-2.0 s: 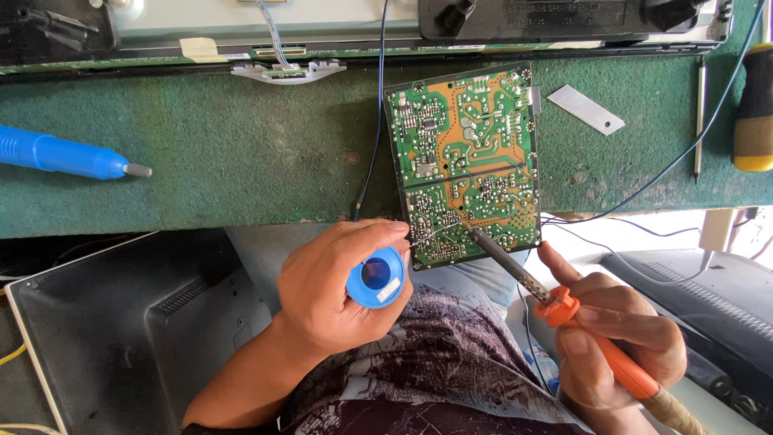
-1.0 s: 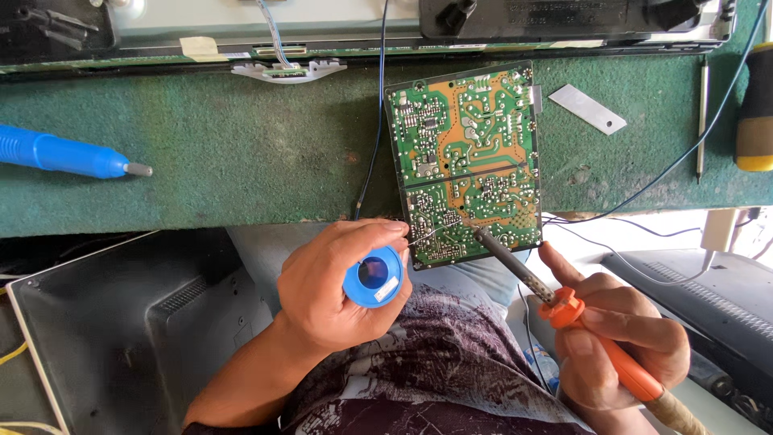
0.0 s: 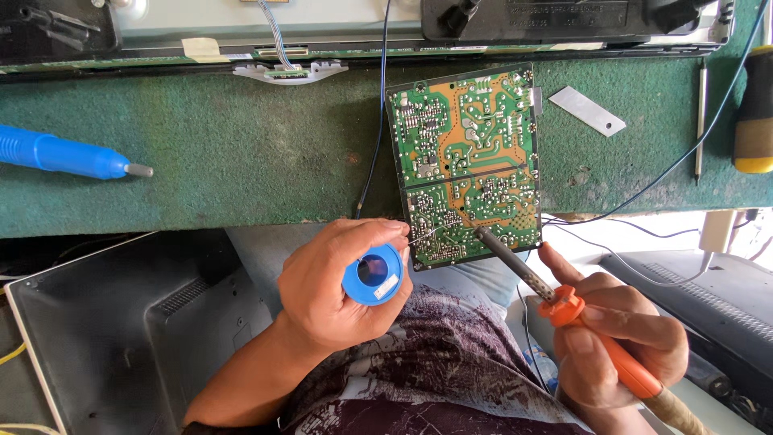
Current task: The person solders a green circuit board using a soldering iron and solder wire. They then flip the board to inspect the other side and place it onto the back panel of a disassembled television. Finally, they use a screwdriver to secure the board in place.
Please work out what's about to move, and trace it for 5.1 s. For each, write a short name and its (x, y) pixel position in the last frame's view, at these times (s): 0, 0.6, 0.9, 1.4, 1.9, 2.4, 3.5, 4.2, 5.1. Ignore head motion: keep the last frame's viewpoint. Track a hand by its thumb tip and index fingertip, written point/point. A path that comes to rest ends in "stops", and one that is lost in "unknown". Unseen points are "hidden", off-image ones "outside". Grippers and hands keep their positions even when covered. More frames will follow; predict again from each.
orange-handled soldering iron: (564, 307) (559, 304) (559, 303) (594, 341) (482, 336) (508, 321) (463, 366) (517, 391) (578, 363)
blue spool of solder wire: (372, 274) (372, 272) (371, 272) (304, 262) (221, 196) (224, 188) (224, 188) (224, 188) (401, 388)
left hand: (405, 255)/(395, 230) (404, 252)/(396, 227) (403, 251)/(395, 226) (350, 233)/(319, 221) (285, 179)/(234, 164) (381, 378)/(380, 346) (341, 320)/(357, 294) (283, 234)/(166, 198) (454, 386)/(438, 364)
right hand: (584, 329)/(593, 319) (578, 326)/(590, 320) (581, 328)/(592, 317) (618, 373)/(633, 360) (495, 353)/(496, 342) (536, 330)/(530, 333) (468, 396)/(470, 394) (531, 417)/(526, 397) (520, 376)/(572, 406)

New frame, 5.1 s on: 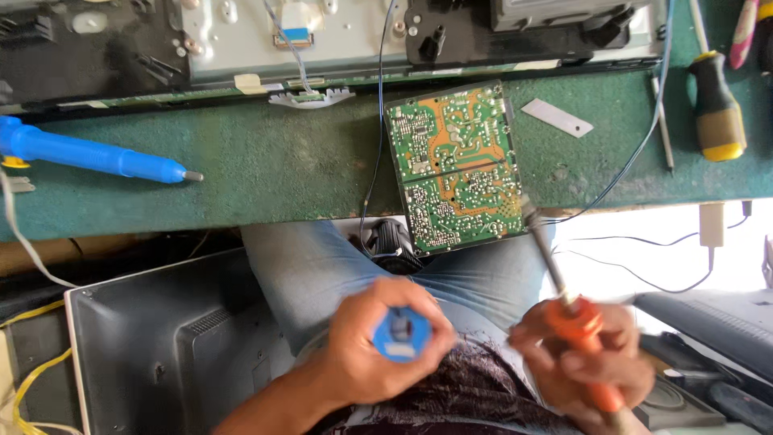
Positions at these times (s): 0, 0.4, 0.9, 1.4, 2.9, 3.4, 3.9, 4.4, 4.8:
orange-handled soldering iron: (575, 321) (575, 280) (567, 273) (559, 271) (562, 274) (555, 272) (560, 277) (553, 273) (553, 272)
blue spool of solder wire: (401, 334) (349, 237) (364, 236) (372, 236) (373, 237) (372, 237) (368, 235) stops
left hand: (451, 336)/(433, 311) (403, 228)/(369, 212) (414, 227)/(381, 206) (420, 225)/(389, 207) (421, 225)/(389, 207) (421, 224)/(391, 207) (417, 223)/(385, 206) stops
right hand: (523, 345)/(571, 360) (594, 310)/(608, 292) (591, 289)/(605, 287) (579, 287)/(592, 285) (584, 289)/(596, 290) (574, 286)/(580, 284) (584, 292)/(595, 292) (575, 288)/(585, 286) (572, 286)/(582, 285)

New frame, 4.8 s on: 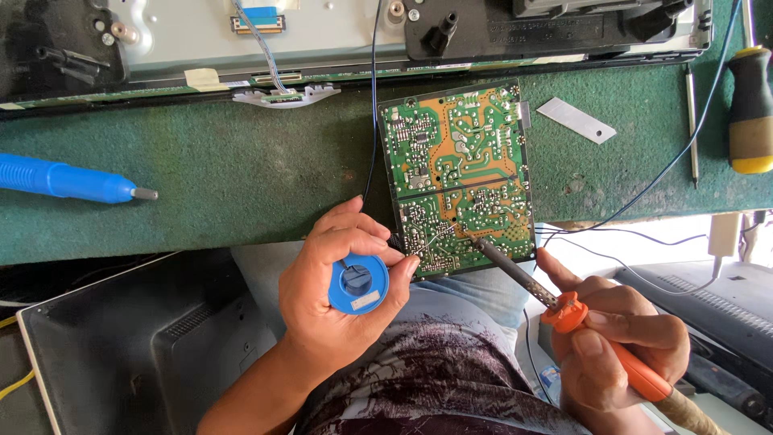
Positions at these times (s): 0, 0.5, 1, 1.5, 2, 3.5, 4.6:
green and brown circuit board: (459, 182) (459, 182) (459, 182) (459, 182) (459, 182) (459, 182) (444, 177)
orange-handled soldering iron: (566, 313) (571, 313) (566, 311) (573, 313) (636, 399) outside hidden
blue spool of solder wire: (358, 283) (357, 282) (359, 283) (357, 283) (307, 282) (242, 211) (212, 189)
left hand: (415, 262)/(378, 248) (413, 261)/(378, 249) (415, 261)/(380, 249) (413, 259)/(375, 248) (368, 260)/(327, 252) (258, 182)/(250, 189) (356, 153)/(357, 99)
right hand: (588, 332)/(598, 331) (596, 332)/(605, 331) (589, 331)/(596, 329) (593, 331)/(608, 332) (649, 427)/(639, 393) outside (512, 246)/(511, 219)

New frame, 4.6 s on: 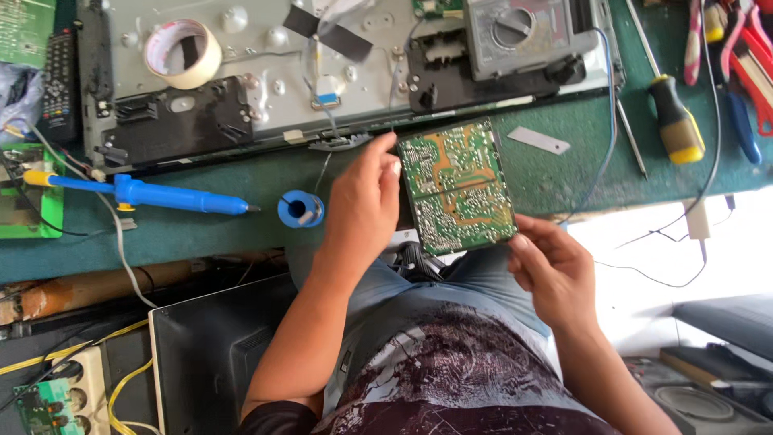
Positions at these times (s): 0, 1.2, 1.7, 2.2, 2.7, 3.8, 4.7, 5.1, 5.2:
green and brown circuit board: (455, 186) (470, 231) (446, 257) (447, 259) (443, 243) (441, 231) (445, 235) (445, 242) (445, 246)
left hand: (392, 169)/(391, 136) (405, 262)/(381, 166) (401, 323)/(352, 217) (415, 351)/(351, 237) (406, 327)/(343, 208) (418, 276)/(362, 206) (432, 286)/(370, 216) (428, 319)/(363, 193) (422, 317)/(357, 181)
right hand: (519, 241)/(516, 221) (532, 284)/(539, 291) (521, 298)/(515, 307) (519, 286)/(513, 299) (523, 278)/(512, 296) (523, 256)/(489, 242) (520, 255)/(489, 244) (523, 266)/(491, 250) (525, 267)/(492, 249)

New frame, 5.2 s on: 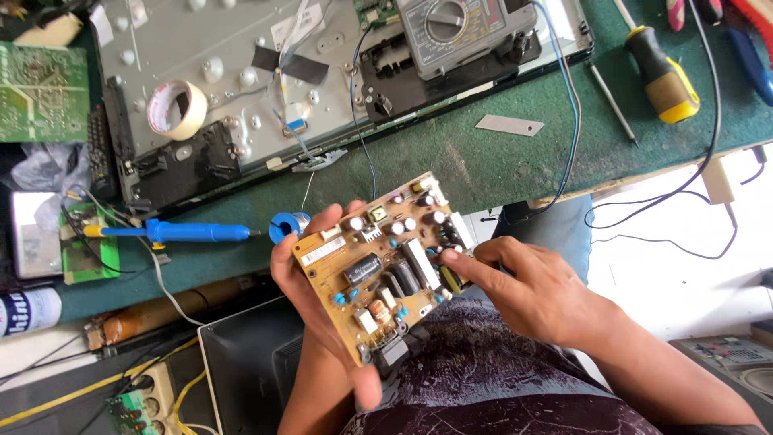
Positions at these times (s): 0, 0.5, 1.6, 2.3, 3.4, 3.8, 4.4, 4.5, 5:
green and brown circuit board: (384, 266) (355, 263) (366, 268) (359, 266) (357, 266) (356, 271) (354, 276) (355, 276) (354, 287)
left hand: (343, 341)/(288, 220) (257, 262)/(337, 176) (274, 239)/(376, 177) (269, 243)/(373, 168) (263, 265)/(349, 170) (261, 285)/(343, 174) (265, 295)/(351, 173) (268, 302)/(351, 174) (270, 320)/(353, 183)
right hand: (490, 270)/(449, 258) (457, 302)/(458, 232) (459, 317)/(456, 268) (444, 326)/(446, 285) (465, 293)/(447, 283) (468, 291)/(449, 288) (470, 303)/(447, 301) (470, 303)/(447, 302) (451, 310)/(437, 272)

